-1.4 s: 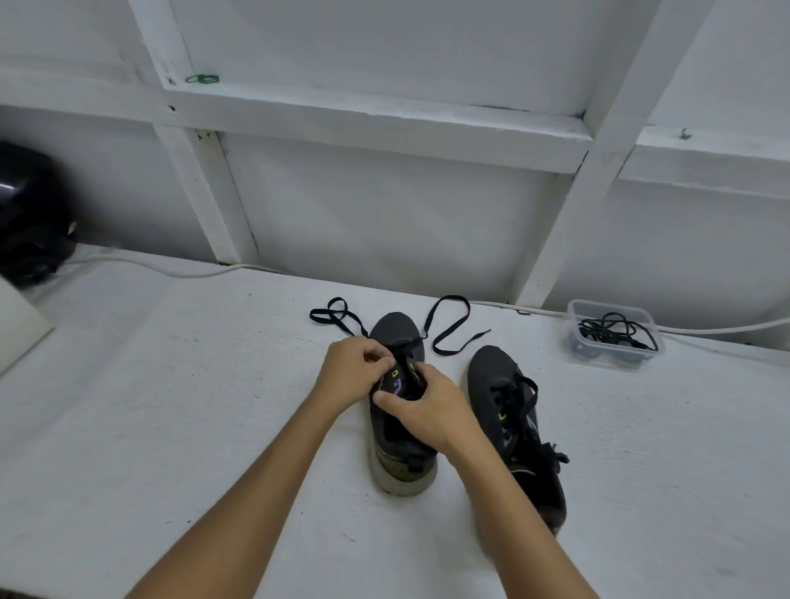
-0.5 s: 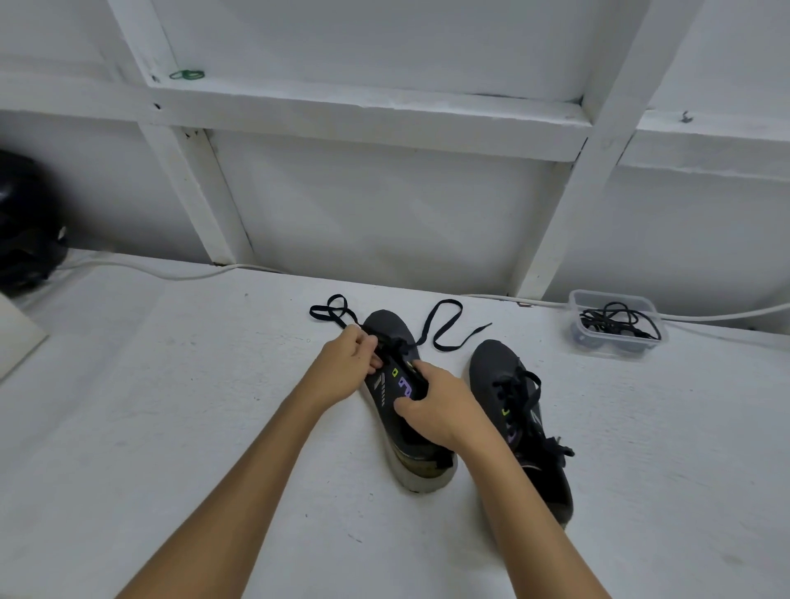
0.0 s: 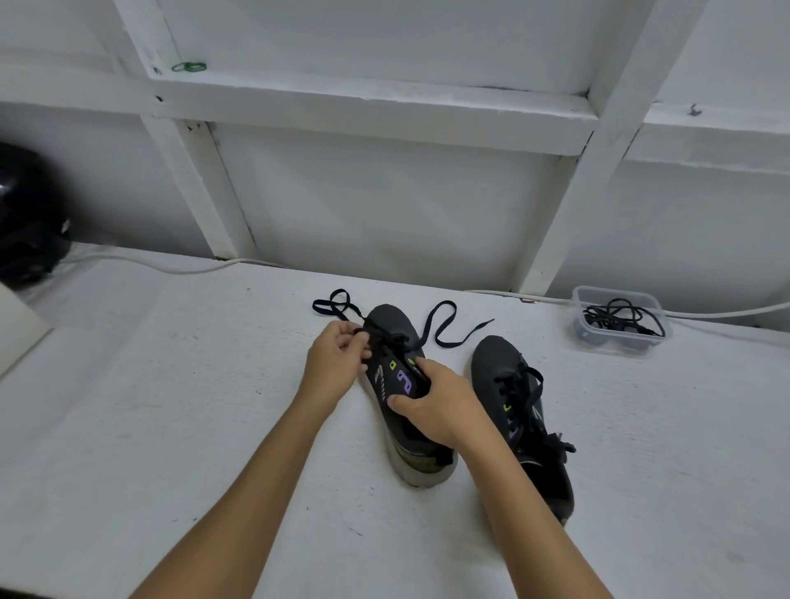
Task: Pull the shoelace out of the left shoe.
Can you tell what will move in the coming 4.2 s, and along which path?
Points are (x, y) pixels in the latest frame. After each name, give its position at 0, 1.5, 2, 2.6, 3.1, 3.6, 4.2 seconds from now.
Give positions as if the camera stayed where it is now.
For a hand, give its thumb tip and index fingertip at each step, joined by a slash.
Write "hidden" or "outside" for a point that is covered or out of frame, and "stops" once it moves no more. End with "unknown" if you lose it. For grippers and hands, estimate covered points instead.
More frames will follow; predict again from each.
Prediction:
flat black shoelace: (373, 330) (360, 328) (348, 320) (343, 317) stops
left hand: (364, 334)/(361, 333) (388, 351)/(382, 355) (384, 353)/(380, 366) (388, 351)/(383, 361) (344, 324)/(348, 335) (387, 350)/(384, 350) (373, 354)/(378, 351)
right hand: (390, 391)/(404, 362) (391, 391)/(403, 371) (393, 391)/(404, 368) (393, 390)/(404, 370) (390, 386)/(402, 367) (426, 354)/(407, 353) (394, 355)/(391, 360)

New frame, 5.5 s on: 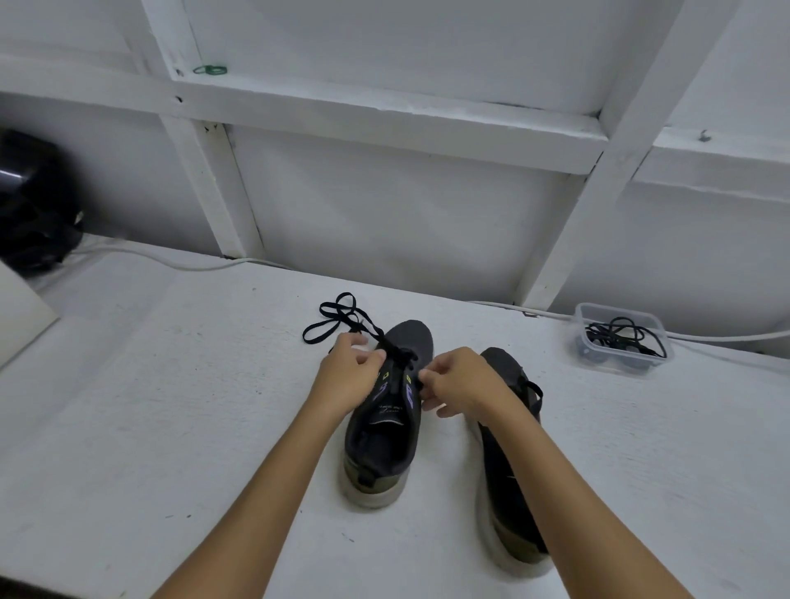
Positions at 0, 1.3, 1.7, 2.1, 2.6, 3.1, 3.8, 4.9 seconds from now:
flat black shoelace: (347, 319) (352, 326) (352, 326) (357, 326) (361, 328) (363, 332) (368, 332) (415, 350)
left hand: (381, 349)/(369, 339) (414, 396)/(393, 357) (417, 396)/(397, 361) (415, 395)/(409, 381) stops
right hand: (423, 370)/(420, 384) (423, 346)/(424, 349) (427, 360)/(424, 354) (410, 363)/(428, 374) (412, 359)/(429, 376) (415, 354)/(431, 372) (433, 340)/(439, 353) (470, 311)/(468, 318)

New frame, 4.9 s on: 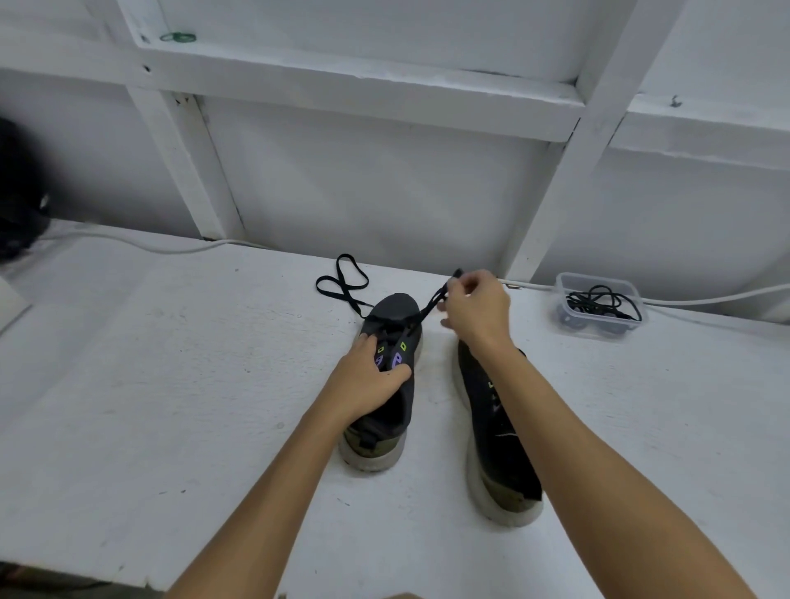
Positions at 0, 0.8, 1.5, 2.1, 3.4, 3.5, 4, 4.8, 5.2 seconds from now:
flat black shoelace: (402, 321) (414, 320) (418, 309) (419, 313) (400, 317) (397, 319) (392, 322) stops
left hand: (406, 364)/(396, 351) (400, 337)/(387, 345) (393, 335)/(397, 339) (395, 332)/(399, 339) (368, 344)/(362, 358) (371, 347)/(364, 357) (375, 335)/(375, 333) (371, 321)/(370, 320) (373, 335)/(371, 328)
right hand: (455, 281)/(453, 288) (436, 319)/(435, 327) (415, 336)/(413, 327) (410, 339)/(412, 340) (406, 343)/(402, 346) (415, 343)/(412, 347) (370, 383)/(395, 357) (376, 378)/(395, 355) (376, 378)/(393, 356)

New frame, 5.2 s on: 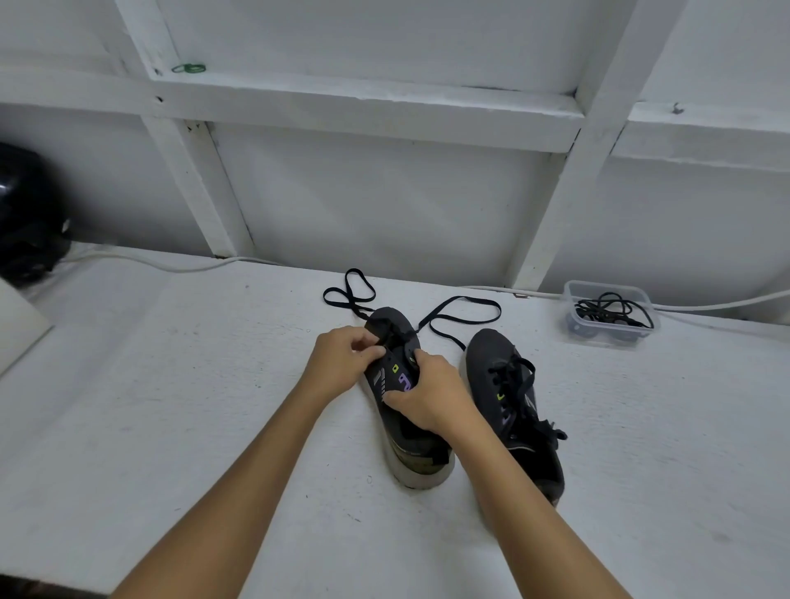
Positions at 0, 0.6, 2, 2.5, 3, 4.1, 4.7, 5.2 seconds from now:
flat black shoelace: (399, 336) (396, 333) (372, 317) (353, 308) (349, 303) (345, 303) stops
left hand: (381, 348)/(378, 342) (391, 365)/(387, 342) (378, 334)/(375, 336) (384, 347)/(379, 342) (376, 345)/(373, 342) (384, 343)/(383, 335) (358, 316)/(348, 310) (371, 344)/(372, 325)
right hand: (384, 392)/(401, 369) (385, 391)/(399, 372) (386, 390)/(402, 374) (387, 390)/(403, 371) (388, 390)/(403, 370) (385, 392)/(402, 372) (385, 359)/(405, 373) (398, 346)/(389, 345)

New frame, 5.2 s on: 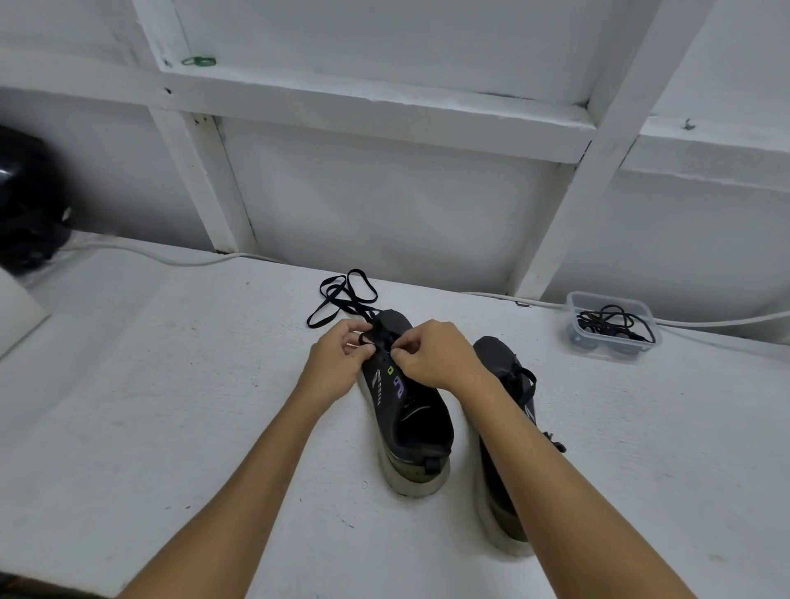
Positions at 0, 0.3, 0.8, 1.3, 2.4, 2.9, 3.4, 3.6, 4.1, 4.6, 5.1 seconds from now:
black sneaker with purple logo: (405, 404) (407, 401) (404, 401) (404, 402) (401, 406) (387, 412) stops
flat black shoelace: (347, 300) (345, 300) (344, 299) (344, 298) (343, 301) (348, 305) (383, 314) (368, 312) (375, 314) (389, 313) (392, 313)
left hand: (371, 347)/(373, 328) (366, 347)/(368, 330) (369, 343)/(372, 328) (373, 346)/(373, 332) (380, 346)/(370, 340) (412, 374)/(387, 336) (403, 373)/(381, 338) stops
right hand: (398, 350)/(389, 349) (395, 352)/(381, 347) (387, 349)/(383, 348) (388, 349)/(385, 352) (423, 361)/(421, 373) (404, 352)/(402, 348) (442, 313)/(451, 322) (404, 351)/(419, 365) (405, 346)/(417, 358) (413, 340)/(429, 358) (427, 330)/(435, 346)

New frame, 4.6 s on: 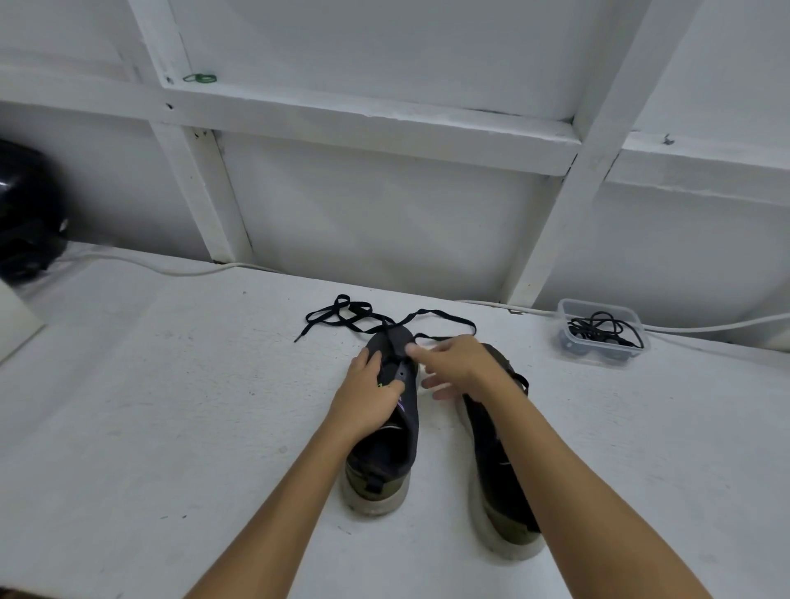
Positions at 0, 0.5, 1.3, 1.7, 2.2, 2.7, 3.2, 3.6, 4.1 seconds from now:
flat black shoelace: (385, 321) (388, 321) (405, 316) (408, 314) (409, 310) (409, 309) (415, 305) stops
left hand: (401, 378)/(379, 343) (399, 380)/(379, 344) (401, 379)/(391, 341) (400, 380)/(391, 349) (400, 379)/(378, 347) (401, 379)/(379, 345) (389, 362)/(396, 358) (400, 358)/(402, 363) (396, 361)/(402, 363)
right hand: (409, 347)/(424, 364) (422, 337)/(430, 353) (408, 351)/(417, 367) (414, 333)/(428, 361) (444, 325)/(458, 331) (408, 349)/(414, 353) (411, 351)/(415, 361) (419, 359)/(412, 366) (412, 368)/(410, 362)

